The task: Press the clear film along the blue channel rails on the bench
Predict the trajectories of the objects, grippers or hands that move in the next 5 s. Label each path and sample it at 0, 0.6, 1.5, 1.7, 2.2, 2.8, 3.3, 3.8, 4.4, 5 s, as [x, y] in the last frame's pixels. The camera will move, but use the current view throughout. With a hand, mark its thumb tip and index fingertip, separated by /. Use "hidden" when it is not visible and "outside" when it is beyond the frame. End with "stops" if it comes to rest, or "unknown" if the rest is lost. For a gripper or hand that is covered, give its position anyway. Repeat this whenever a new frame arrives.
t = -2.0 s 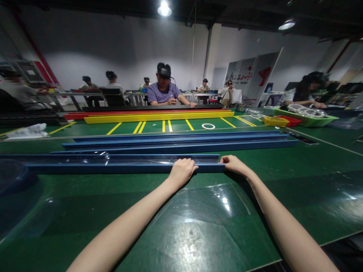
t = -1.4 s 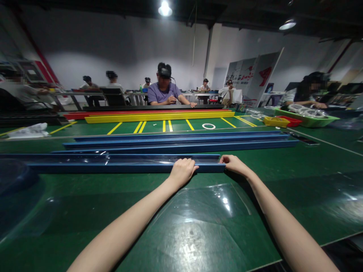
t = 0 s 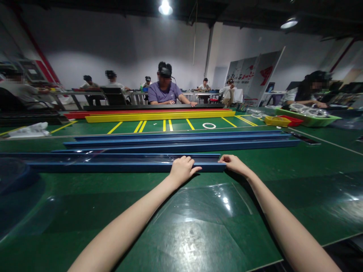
blue channel rail lined with clear film: [125, 164] [124, 164] [124, 164] [124, 164] [123, 164] [124, 164] [125, 164] [129, 164] [139, 164] [140, 164]
left hand: [201, 169]/[192, 167] [197, 168]/[190, 170] [195, 168]/[196, 165] [195, 167]/[195, 166] [196, 167]/[195, 166] [195, 168]/[194, 167] [195, 168]/[192, 165] [190, 168]/[183, 163] [183, 168]/[177, 162] [183, 169]/[176, 167]
right hand: [220, 164]/[220, 165] [221, 164]/[220, 165] [223, 164]/[220, 165] [223, 164]/[220, 165] [221, 164]/[220, 165] [227, 149]/[226, 156] [200, 154]/[202, 161] [198, 155]/[201, 161] [210, 154]/[212, 160] [212, 154]/[215, 161]

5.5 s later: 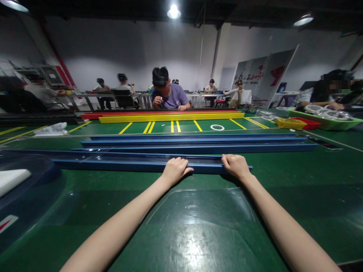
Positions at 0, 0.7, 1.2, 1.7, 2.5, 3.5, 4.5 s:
right hand: [222, 156]/[225, 164] [222, 156]/[225, 164] [220, 157]/[224, 166] [219, 159]/[224, 166] [219, 159]/[225, 167] [201, 156]/[204, 163] [211, 158]/[222, 167]

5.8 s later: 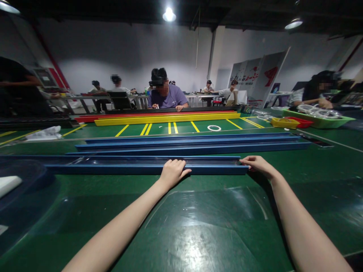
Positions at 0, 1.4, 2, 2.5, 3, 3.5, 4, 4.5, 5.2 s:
blue channel rail lined with clear film: [146, 166] [146, 166] [149, 167] [153, 168] [154, 167] [164, 167] stops
right hand: [239, 160]/[241, 164] [239, 160]/[239, 163] [203, 153]/[205, 160] [192, 159]/[196, 164] [193, 158]/[197, 163] [209, 157]/[214, 165] stops

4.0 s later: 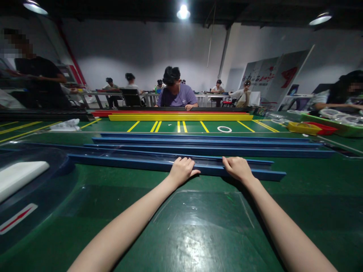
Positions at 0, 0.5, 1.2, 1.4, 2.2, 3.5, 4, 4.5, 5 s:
right hand: [223, 158]/[226, 167] [222, 159]/[226, 167] [223, 158]/[226, 167] [223, 158]/[226, 167] [222, 159]/[226, 168] [223, 159]/[226, 168] [214, 158]/[215, 164] [209, 160]/[211, 166] [207, 161]/[212, 166]

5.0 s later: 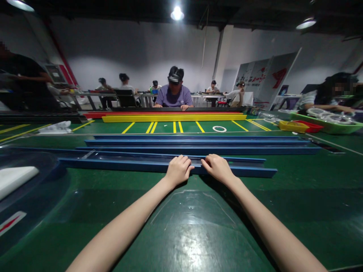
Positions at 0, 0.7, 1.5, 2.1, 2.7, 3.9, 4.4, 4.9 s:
blue channel rail lined with clear film: [167, 165] [166, 165] [165, 164] [166, 165] [167, 165] [167, 165] [174, 166] [177, 166]
right hand: [202, 160]/[207, 166] [203, 168]/[207, 167] [204, 168]/[203, 166] [204, 168]/[204, 167] [203, 168]/[204, 167] [202, 168]/[204, 168] [213, 169]/[215, 170] [218, 170]/[221, 170]

